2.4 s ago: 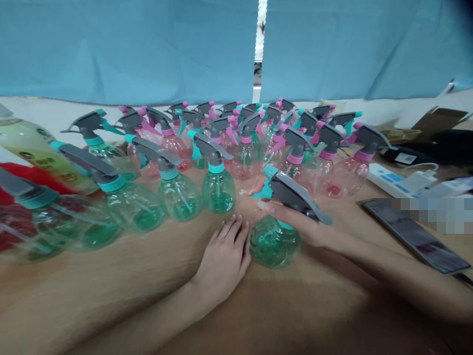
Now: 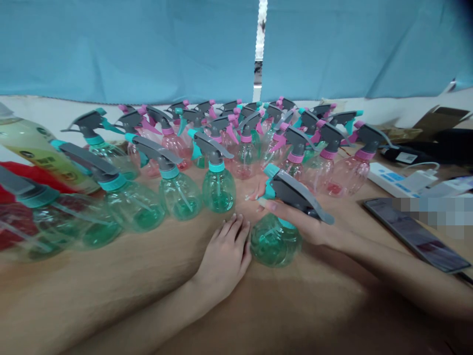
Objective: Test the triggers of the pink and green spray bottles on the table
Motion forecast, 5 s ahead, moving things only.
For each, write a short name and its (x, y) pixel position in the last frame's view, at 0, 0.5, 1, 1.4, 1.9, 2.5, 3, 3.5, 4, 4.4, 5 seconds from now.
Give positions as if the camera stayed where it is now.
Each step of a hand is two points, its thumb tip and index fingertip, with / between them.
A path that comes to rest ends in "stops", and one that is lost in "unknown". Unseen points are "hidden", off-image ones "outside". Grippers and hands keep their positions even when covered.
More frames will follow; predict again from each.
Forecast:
green spray bottle with teal trigger: (279, 224) (279, 225) (278, 224) (277, 224) (279, 225) (278, 225) (277, 223) (274, 214) (265, 196) (260, 189) (256, 184)
right hand: (262, 203)/(261, 204) (261, 203)/(263, 212) (262, 206)/(259, 211) (263, 206)/(258, 205) (263, 203)/(259, 210) (260, 205)/(265, 211) (265, 229)/(269, 220) (267, 220)/(271, 209) (256, 202)/(263, 192) (250, 191)/(260, 185) (244, 186)/(255, 180)

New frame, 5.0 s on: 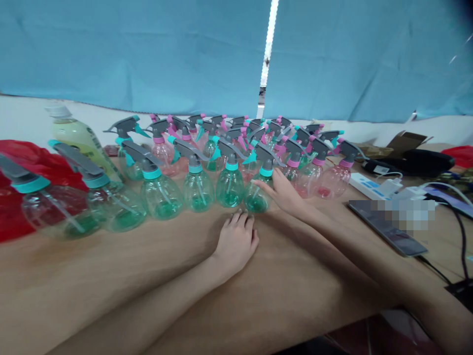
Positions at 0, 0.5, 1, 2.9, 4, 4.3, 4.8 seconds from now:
pink spray bottle with gray head: (291, 169) (291, 169) (291, 169) (287, 172) (306, 207) (315, 208) (323, 209)
left hand: (253, 230)/(253, 221) (253, 231)/(252, 219) (252, 230)/(252, 219) (251, 229)/(253, 218) (299, 236)/(287, 197) (312, 234)/(299, 195) (321, 248)/(304, 204)
right hand: (254, 181)/(261, 179) (253, 178)/(264, 178) (253, 174)/(261, 175) (278, 173)/(286, 168) (297, 208)/(301, 191) (308, 212)/(308, 196) (315, 195)/(302, 182)

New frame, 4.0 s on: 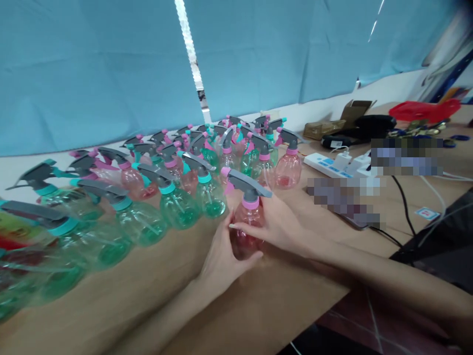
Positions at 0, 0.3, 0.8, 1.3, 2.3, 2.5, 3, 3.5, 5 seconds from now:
pink spray bottle with gray head: (249, 219) (255, 220) (255, 224) (238, 221) (225, 216) (222, 214) (223, 216) (224, 215) hidden
left hand: (254, 249)/(235, 210) (265, 243)/(244, 205) (273, 258)/(252, 213) (227, 264)/(224, 233) (226, 262)/(224, 236) stops
right hand: (234, 226)/(244, 202) (242, 231)/(248, 207) (232, 218)/(225, 201) (222, 214)/(222, 211) (215, 208)/(227, 212) (215, 205)/(216, 206) (215, 207)/(206, 198) (215, 207)/(205, 192) unknown

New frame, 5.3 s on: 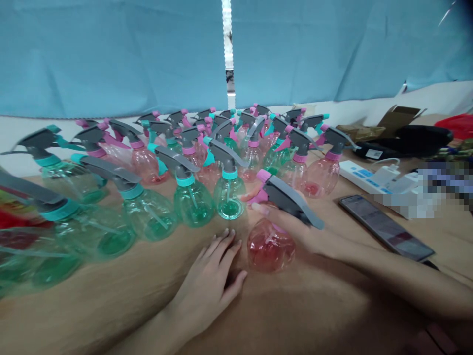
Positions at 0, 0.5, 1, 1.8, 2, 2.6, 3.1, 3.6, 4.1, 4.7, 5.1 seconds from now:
right hand: (257, 207)/(254, 205) (255, 210)/(246, 202) (256, 209)/(253, 205) (254, 207)/(266, 218) (256, 206)/(276, 222) (256, 205)/(273, 220) (259, 209)/(256, 210) (259, 210)/(254, 207) (259, 208)/(252, 206) (260, 206)/(276, 218) (260, 207)/(283, 220)

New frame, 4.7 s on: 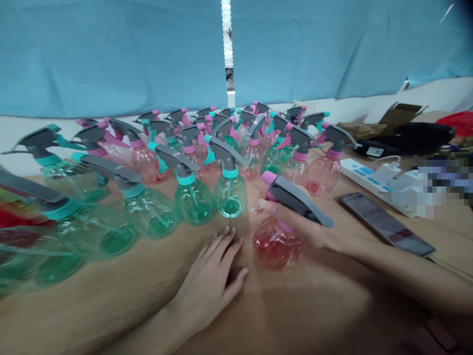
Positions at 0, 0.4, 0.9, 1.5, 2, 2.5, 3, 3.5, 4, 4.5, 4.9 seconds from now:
pink spray bottle with gray head: (279, 228) (280, 228) (276, 224) (275, 225) (275, 225) (276, 225) (278, 229) (275, 229) (272, 230) (271, 235) (274, 220)
right hand: (261, 204)/(277, 215) (260, 205)/(283, 218) (257, 212)/(256, 206) (258, 210)/(252, 202) (257, 210)/(252, 202) (258, 204)/(257, 206) (257, 203)/(282, 215) (255, 203)/(261, 215) (250, 210)/(251, 205) (256, 241)/(261, 230) (267, 235)/(279, 213)

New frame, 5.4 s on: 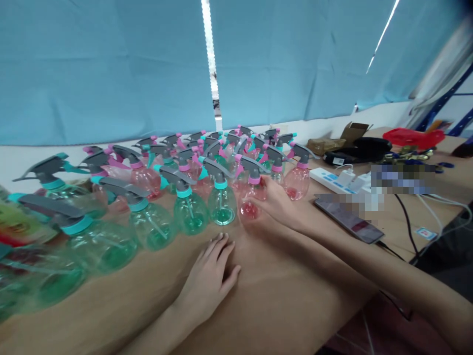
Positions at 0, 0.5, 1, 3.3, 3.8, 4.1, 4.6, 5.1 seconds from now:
pink spray bottle with gray head: (251, 191) (250, 185) (250, 181) stops
pink spray bottle with gray head: (276, 172) (276, 172) (276, 172) (248, 264) (240, 252) (236, 244) (229, 233) (229, 234)
left hand: (236, 265)/(234, 247) (245, 259)/(244, 240) (267, 248)/(265, 231) (275, 304)/(247, 236) (231, 287)/(227, 255) stops
right hand: (248, 198)/(254, 178) (244, 194)/(253, 173) (285, 182)/(290, 171) (224, 249)/(225, 238) unknown

